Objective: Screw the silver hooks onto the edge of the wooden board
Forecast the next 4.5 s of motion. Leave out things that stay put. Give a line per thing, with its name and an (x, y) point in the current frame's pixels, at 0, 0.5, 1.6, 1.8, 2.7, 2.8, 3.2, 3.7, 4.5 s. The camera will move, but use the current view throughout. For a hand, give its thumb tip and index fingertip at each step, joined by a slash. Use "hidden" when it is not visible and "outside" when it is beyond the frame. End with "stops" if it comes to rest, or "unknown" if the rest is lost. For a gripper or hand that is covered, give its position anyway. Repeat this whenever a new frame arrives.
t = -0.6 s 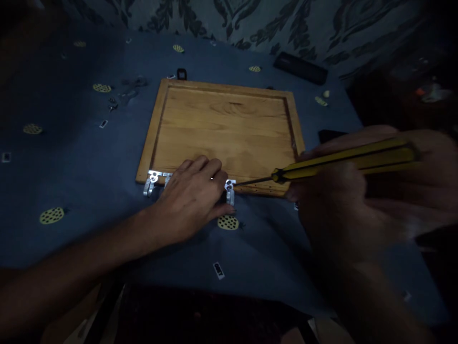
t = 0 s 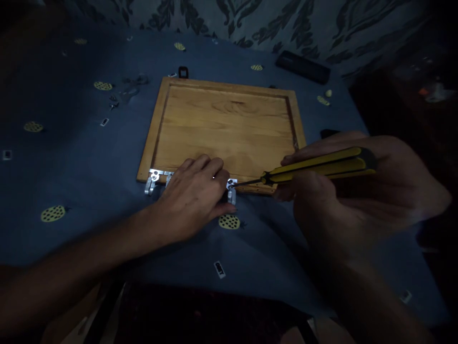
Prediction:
yellow and black screwdriver: (299, 171) (292, 171) (312, 165) (315, 165) (288, 170) (288, 170) (290, 171) (289, 172) (287, 173)
right hand: (280, 165)/(298, 162) (269, 174)/(279, 169) unknown

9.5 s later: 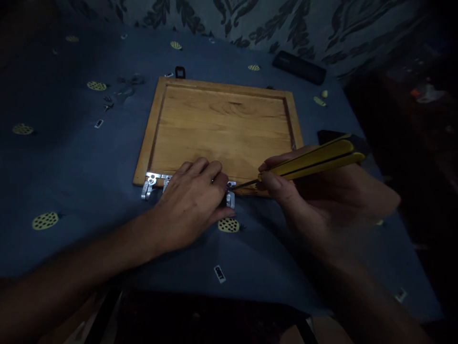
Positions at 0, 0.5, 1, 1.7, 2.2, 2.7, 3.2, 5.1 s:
yellow and black screwdriver: (292, 168) (292, 180) (293, 173) (295, 184) (300, 182) (306, 180) (303, 180) (327, 167)
right hand: (256, 171)/(263, 171) (245, 185)/(266, 189) (257, 183)/(261, 182) (268, 184)/(280, 167) unknown

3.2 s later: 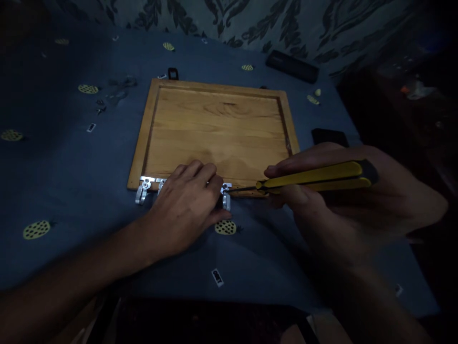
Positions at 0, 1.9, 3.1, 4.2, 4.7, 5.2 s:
yellow and black screwdriver: (295, 183) (319, 168) (288, 174) (277, 165) (264, 161) (263, 161)
right hand: (262, 181)/(279, 168) (292, 169)/(305, 156) (263, 174)/(272, 166) (249, 166)/(273, 172) (236, 164)/(249, 160) (238, 168)/(260, 164)

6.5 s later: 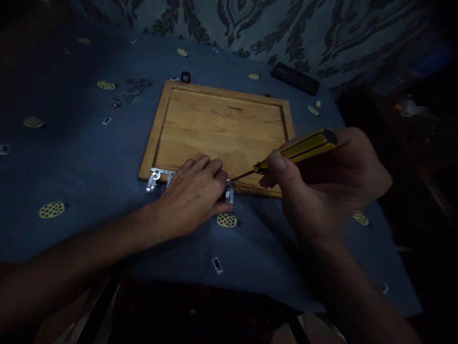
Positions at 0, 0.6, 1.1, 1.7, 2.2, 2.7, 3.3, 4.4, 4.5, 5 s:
yellow and black screwdriver: (281, 158) (275, 159) (318, 156) (287, 160) (280, 161) (279, 162) (280, 161) (288, 163) (285, 163) (279, 165)
right hand: (261, 153)/(293, 167) (255, 164)/(265, 167) (287, 147)/(307, 157) (267, 153)/(287, 168) (253, 160)/(273, 164) (259, 170)/(263, 161) (251, 158)/(273, 166) (263, 159)/(272, 161) (263, 160)/(271, 163) (253, 172)/(268, 144)

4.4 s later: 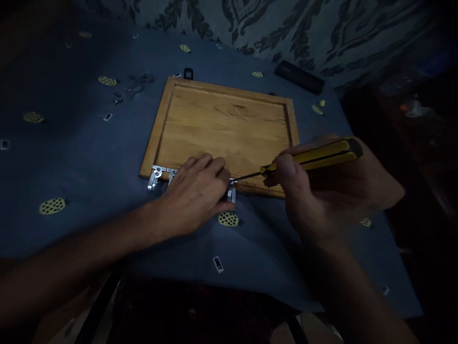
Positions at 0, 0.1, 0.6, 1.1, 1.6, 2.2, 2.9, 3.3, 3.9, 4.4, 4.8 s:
yellow and black screwdriver: (293, 162) (291, 162) (285, 164) (286, 165) (286, 167) (299, 159) (287, 164) (283, 162) (283, 161) (285, 162) (299, 160)
right hand: (267, 158)/(277, 160) (267, 159)/(276, 162) (257, 171)/(275, 143) (250, 166)/(271, 162) (251, 167)/(270, 164) (271, 155)/(281, 154) (255, 167)/(272, 148) (255, 167)/(265, 164) (252, 166)/(264, 161) (256, 165)/(266, 159) (266, 161)/(275, 156)

